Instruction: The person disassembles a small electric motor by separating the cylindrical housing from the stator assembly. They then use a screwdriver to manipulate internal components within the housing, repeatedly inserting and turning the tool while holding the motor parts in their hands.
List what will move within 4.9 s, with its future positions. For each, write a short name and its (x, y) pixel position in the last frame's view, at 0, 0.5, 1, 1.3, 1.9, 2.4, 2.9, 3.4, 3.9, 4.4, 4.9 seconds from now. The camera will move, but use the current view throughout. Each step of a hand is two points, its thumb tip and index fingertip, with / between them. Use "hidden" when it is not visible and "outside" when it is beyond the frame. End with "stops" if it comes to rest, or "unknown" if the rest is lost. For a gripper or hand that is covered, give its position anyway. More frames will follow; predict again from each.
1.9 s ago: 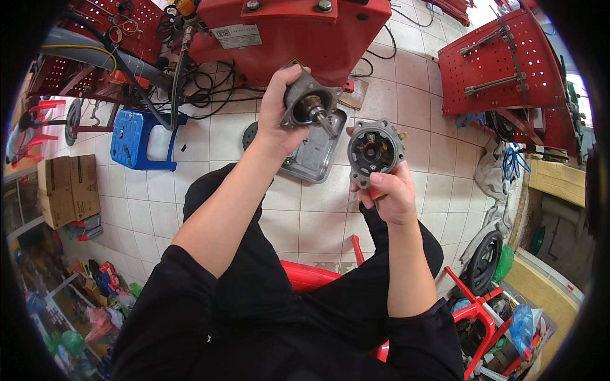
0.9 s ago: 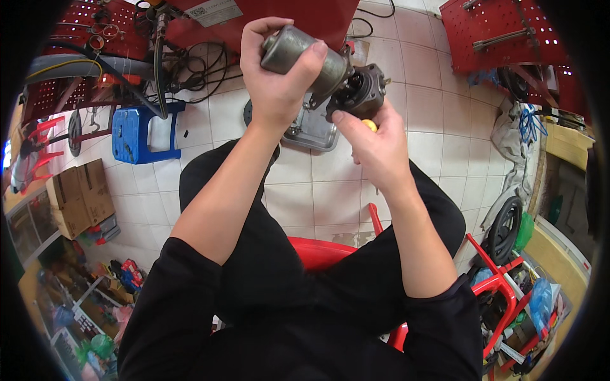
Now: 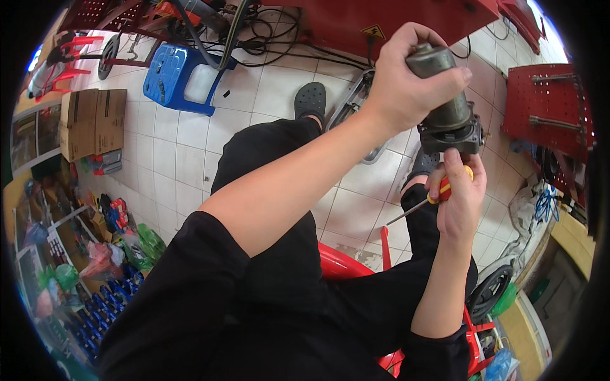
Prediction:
cylindrical motor housing with rotor shaft: (440, 88) (442, 91) (444, 96) (446, 98) (447, 102) (452, 108) (447, 106) (451, 110) (446, 107) (447, 106) (439, 103)
motor end cap with brush holder: (452, 141) (456, 145) (461, 149) (457, 155) (457, 166) (460, 172) (456, 166) (457, 168) (454, 163) (459, 158) (452, 153)
red and yellow screwdriver: (439, 192) (439, 192) (443, 193) (443, 191) (452, 194) (452, 195) (450, 192) (452, 195) (449, 192) (456, 185) (449, 180)
left hand: (468, 79)/(444, 52) (468, 84)/(445, 57) (469, 87)/(447, 61) (473, 95)/(451, 63) (473, 99)/(459, 68) (478, 115)/(466, 78) (473, 102)/(460, 71) (476, 109)/(463, 75) (470, 101)/(457, 72) (471, 98)/(453, 71) (465, 91)/(441, 71)
right hand: (448, 150)/(446, 143) (444, 154)/(450, 146) (444, 155)/(455, 146) (433, 164)/(462, 136) (419, 167)/(487, 146) (422, 168)/(492, 151) (424, 166)/(493, 152) (427, 167)/(495, 156) (428, 166)/(487, 153) (425, 159)/(482, 134) (421, 157)/(466, 132)

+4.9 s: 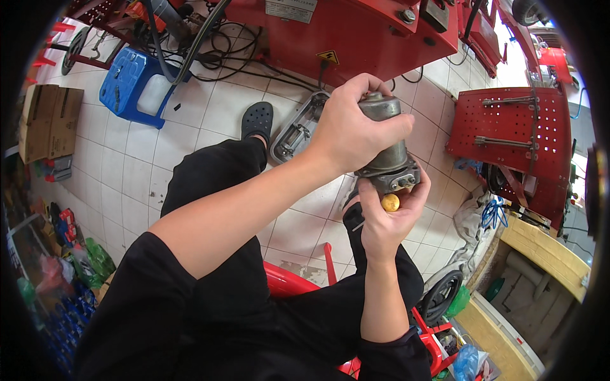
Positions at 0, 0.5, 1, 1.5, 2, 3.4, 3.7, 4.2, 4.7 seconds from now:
cylindrical motor housing with rotor shaft: (382, 134) (380, 133) (374, 129) (380, 128) (373, 129) (360, 107) (354, 104) (364, 121) (337, 76)
motor end cap with brush holder: (392, 178) (389, 176) (379, 171) (391, 167) (383, 166) (367, 141) (363, 138) (374, 159) (400, 204)
red and yellow screwdriver: (389, 203) (384, 201) (378, 194) (396, 192) (388, 187) (366, 204) (366, 207) (373, 184) (366, 236)
left hand: (409, 124)/(388, 103) (405, 120)/(383, 102) (393, 123)/(371, 107) (401, 120)/(381, 102) (398, 116)/(378, 97) (386, 89)/(371, 95) (380, 89)/(355, 85) (384, 98)/(361, 80) (332, 32)/(339, 48)
right hand: (361, 183)/(407, 158) (356, 181)/(406, 158) (358, 173)/(406, 154) (367, 170)/(397, 146) (358, 168)/(386, 149) (389, 153)/(364, 158) (369, 160)/(388, 141) (353, 164)/(381, 144) (439, 251)/(388, 147)

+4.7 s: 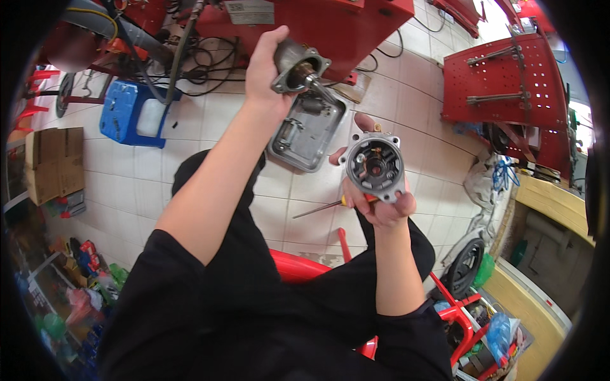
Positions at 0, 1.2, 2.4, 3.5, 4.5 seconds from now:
cylindrical motor housing with rotor shaft: (298, 66) (309, 77) (312, 81) stops
motor end cap with brush holder: (375, 166) (423, 202) (423, 188) (415, 180) (387, 181)
red and yellow screwdriver: (347, 201) (370, 222) (370, 218) (367, 214) (367, 206)
left hand: (283, 29)/(295, 40) (295, 43)/(312, 58) (303, 44)/(313, 60) (301, 47)/(326, 64) (305, 48)/(324, 66)
right hand: (417, 202)/(358, 118) (473, 243)/(387, 136) (486, 223)/(387, 124) (483, 211)/(385, 122) (427, 199)/(366, 136)

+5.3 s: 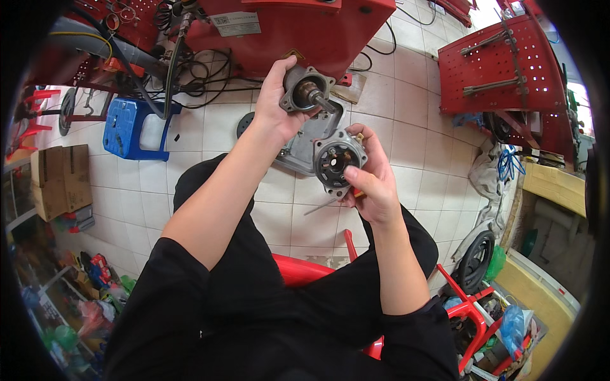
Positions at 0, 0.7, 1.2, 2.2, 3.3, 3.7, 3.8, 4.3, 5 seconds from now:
cylindrical motor housing with rotor shaft: (306, 89) (309, 93) (317, 96) (326, 98) (335, 108) (335, 108) (326, 105) (332, 99) (361, 100)
motor end cap with brush holder: (339, 162) (340, 151) (362, 135) (348, 128) (352, 139) (357, 136) (352, 132) (332, 129) (352, 121)
red and yellow screwdriver: (355, 192) (353, 185) (360, 178) (346, 181) (354, 188) hidden hidden hidden hidden
left hand: (290, 57)/(307, 70) (294, 61)/(311, 74) (309, 67)/(315, 75) (340, 89)/(326, 79) (350, 106)/(334, 87) (348, 102)/(342, 94) (341, 97)/(337, 92) (315, 73)/(342, 87) (344, 97)/(351, 89)
right hand: (349, 169)/(347, 129) (344, 146)/(346, 131) (371, 128)/(367, 131) (352, 134)/(349, 134) (364, 142)/(357, 143) (355, 146)/(359, 140) (350, 144)/(359, 136) (350, 139)/(355, 126) (366, 130)/(372, 120)

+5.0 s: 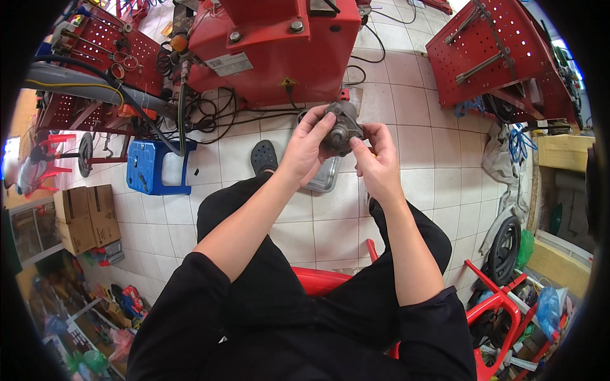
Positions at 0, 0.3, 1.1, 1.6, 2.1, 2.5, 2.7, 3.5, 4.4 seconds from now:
cylindrical motor housing with rotor shaft: (344, 114) (343, 115) (353, 111) (348, 122) (332, 118) (338, 120) (339, 120) (332, 118) (330, 118)
motor end cap with brush holder: (340, 134) (338, 133) (335, 130) (318, 146) (313, 145) (317, 148) (318, 147) (312, 147) (309, 148)
red and yellow screwdriver: hidden hidden (362, 162) (344, 181) (401, 183) (403, 177) (403, 177) (404, 171) (360, 157)
left hand: (328, 114)/(335, 106) (325, 114)/(334, 104) (318, 111)/(335, 102) (289, 112)/(317, 117) (294, 115)/(323, 119) (299, 116)/(335, 119) (299, 114)/(335, 117) (297, 117)/(331, 116) (299, 119)/(335, 114)
right hand: (354, 140)/(359, 130) (352, 139)/(357, 132) (343, 145)/(356, 137) (325, 169)/(343, 151) (318, 162)/(344, 151) (323, 162)/(342, 159) (323, 161)/(343, 159) (323, 163)/(343, 153) (324, 166)/(363, 114)

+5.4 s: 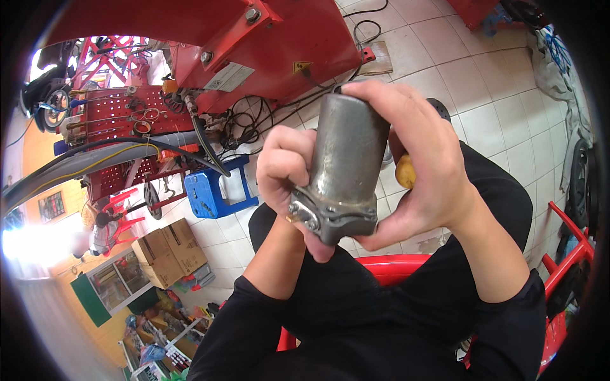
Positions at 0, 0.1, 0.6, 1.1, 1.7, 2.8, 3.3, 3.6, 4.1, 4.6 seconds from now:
cylindrical motor housing with rotor shaft: (348, 152) (344, 161) (341, 172) (340, 180) (344, 160) (348, 113) (352, 116) stops
motor end cap with brush holder: (334, 219) (330, 228) (326, 240) (319, 244) (325, 218) (343, 82) (348, 85) stops
red and yellow screwdriver: (406, 172) (401, 179) (390, 195) (386, 201) (388, 183) (404, 170) (407, 146) (411, 153) (409, 147) hidden
left hand: (323, 268)/(305, 174) (313, 279)/(304, 188) (287, 293)/(296, 201) (270, 282)/(293, 198) (267, 255)/(294, 175) (318, 91)/(332, 75) (311, 87)/(351, 84) (311, 89)/(344, 84) (316, 88)/(326, 73) (316, 87)/(340, 79)
right hand: (357, 211)/(354, 88) (355, 220)/(350, 101) (345, 238)/(346, 111) (341, 243)/(354, 114) (342, 225)/(359, 105) (395, 71)/(365, 126) (371, 82)/(371, 93) (361, 95)/(373, 85) (368, 84)/(373, 81) (369, 93)/(369, 71)

